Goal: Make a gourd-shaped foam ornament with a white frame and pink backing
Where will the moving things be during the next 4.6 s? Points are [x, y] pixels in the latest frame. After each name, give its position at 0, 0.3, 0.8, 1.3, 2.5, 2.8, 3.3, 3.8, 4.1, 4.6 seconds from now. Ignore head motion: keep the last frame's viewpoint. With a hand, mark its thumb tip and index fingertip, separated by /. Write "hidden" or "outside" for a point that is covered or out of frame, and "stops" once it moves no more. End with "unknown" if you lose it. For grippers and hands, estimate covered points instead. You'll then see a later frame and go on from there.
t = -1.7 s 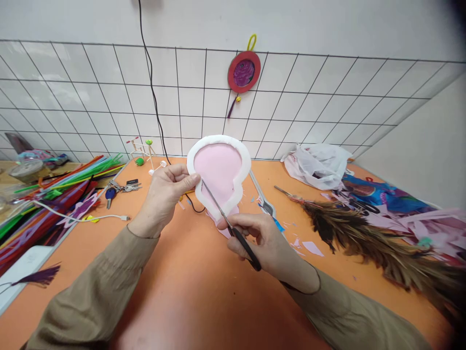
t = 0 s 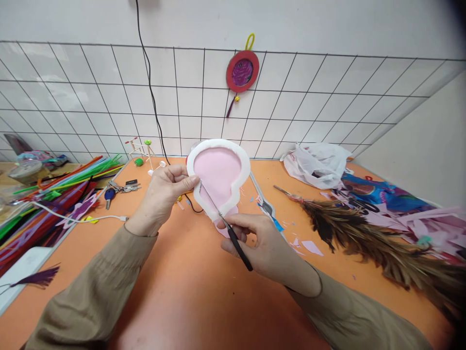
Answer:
gourd-shaped foam ornament with white frame and pink backing: [218, 177] [220, 178] [221, 177] [218, 175] [221, 173] [234, 186] [240, 193] [239, 186] [241, 188] [244, 199]
black-handled scissors: [226, 225] [227, 224] [226, 225] [225, 224] [203, 268] stops
left hand: [203, 177]/[197, 184] [205, 179]/[202, 181] [207, 179]/[202, 182] [204, 176]/[198, 181] [214, 181]/[207, 184] [223, 189]/[218, 191] [228, 195]/[222, 198] [221, 193]/[220, 188] [225, 194]/[222, 192] [235, 203]/[231, 203]
right hand: [221, 243]/[224, 240] [221, 242]/[223, 239] [220, 241]/[226, 241] [218, 242]/[222, 240] [236, 222]/[229, 223] [284, 179]/[255, 183] [265, 183]/[259, 185] [264, 184]/[260, 184] [267, 185]/[259, 180] [264, 182]/[259, 187]

